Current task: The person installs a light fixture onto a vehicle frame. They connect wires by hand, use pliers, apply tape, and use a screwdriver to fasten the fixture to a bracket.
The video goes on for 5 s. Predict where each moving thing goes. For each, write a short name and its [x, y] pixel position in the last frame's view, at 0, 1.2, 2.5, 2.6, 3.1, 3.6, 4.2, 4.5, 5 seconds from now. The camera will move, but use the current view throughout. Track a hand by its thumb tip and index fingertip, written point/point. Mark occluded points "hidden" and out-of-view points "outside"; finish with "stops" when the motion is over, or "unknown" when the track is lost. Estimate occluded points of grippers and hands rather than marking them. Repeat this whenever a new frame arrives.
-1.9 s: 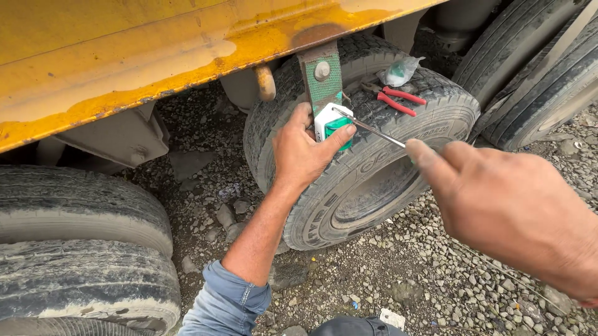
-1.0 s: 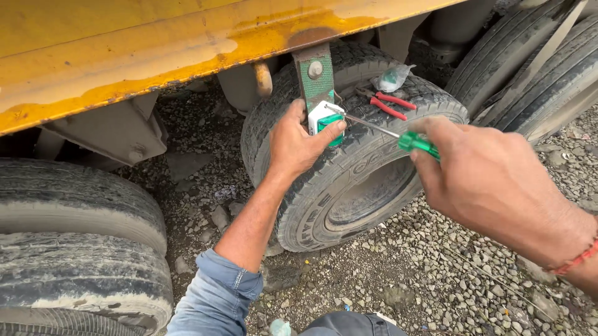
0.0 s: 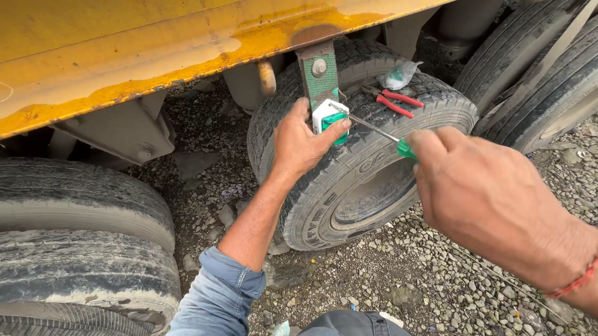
green-handled screwdriver: [402, 145] [400, 152] [403, 149] [402, 149] [404, 157] [398, 144] [414, 157] [403, 4] outside
left hand: [349, 124]/[327, 108] [348, 124]/[326, 106] [351, 121]/[328, 105] [351, 120]/[328, 104] [350, 129]/[325, 111] [348, 131]/[324, 117] [334, 146]/[293, 112] [296, 228]/[300, 231] [290, 236]/[305, 242]
right hand: [430, 175]/[431, 147] [415, 165]/[409, 143] [415, 169]/[422, 145] [413, 174]/[426, 144] [418, 171]/[406, 150] [430, 177]/[412, 143] [416, 164]/[410, 147] [432, 13]/[412, 2] outside

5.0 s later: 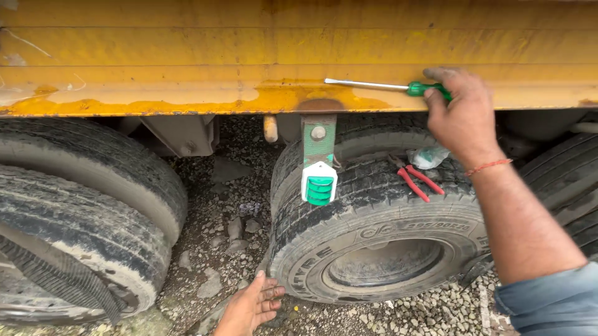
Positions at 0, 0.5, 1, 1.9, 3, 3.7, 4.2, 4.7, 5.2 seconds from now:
green-handled screwdriver: [402, 88] [396, 104] stops
thin red and grey wires: [337, 163] [337, 163] [337, 163] [337, 163] [335, 183] [342, 184] [341, 197] [362, 197] [353, 180]
left hand: [261, 273]/[276, 286] [320, 254]/[347, 265] [379, 259]/[371, 240] [306, 237]/[282, 220] [348, 235]/[331, 222] [328, 193]/[324, 188] [332, 206]/[336, 197] [335, 194]/[335, 187] [335, 191]/[334, 184]
right hand: [428, 93]/[428, 76] [405, 256]/[396, 229] [427, 262]/[382, 240] [335, 296]/[327, 294] [316, 177]/[307, 181] [335, 187]/[330, 187] [316, 209]/[314, 212] [349, 194]/[346, 181] [343, 168]/[341, 164]

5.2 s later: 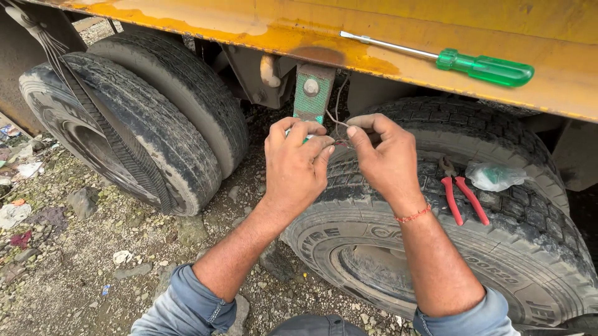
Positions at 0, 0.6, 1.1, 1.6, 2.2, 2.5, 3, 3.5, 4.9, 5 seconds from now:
right hand: [350, 129]/[351, 125] [348, 141]/[348, 134] [348, 141]/[349, 133] [348, 147]/[347, 137] [348, 151]/[346, 148] [349, 149]/[346, 145] [351, 141]/[348, 152] [348, 151]/[350, 138] [344, 154]/[347, 143] [343, 152]/[346, 145]

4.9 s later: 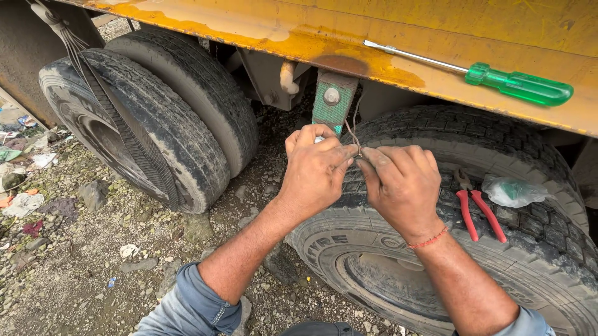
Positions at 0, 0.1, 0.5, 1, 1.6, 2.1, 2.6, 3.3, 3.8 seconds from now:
right hand: [362, 163]/[367, 153] [361, 161]/[364, 154] [369, 162]/[368, 157] [368, 151]/[369, 156] [366, 162]/[369, 153] [371, 165]/[373, 154] [358, 158]/[359, 156] [369, 158]/[364, 167] [366, 160]/[356, 156]

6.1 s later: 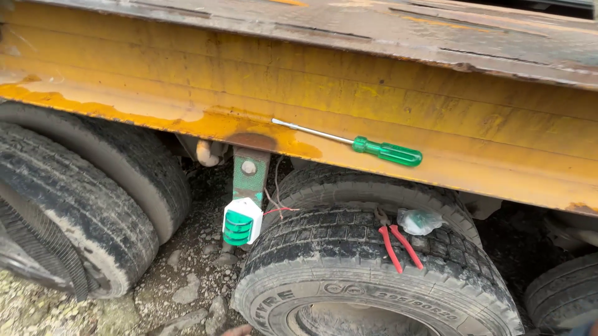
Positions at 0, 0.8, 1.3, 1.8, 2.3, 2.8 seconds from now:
roll of black electrical tape: hidden hidden [328, 265] [312, 273] [306, 278] [306, 279]
right hand: [513, 173]/[513, 160] outside [337, 287]/[332, 279] [314, 295]/[313, 280] [310, 301]/[309, 284] [318, 295]/[314, 285]

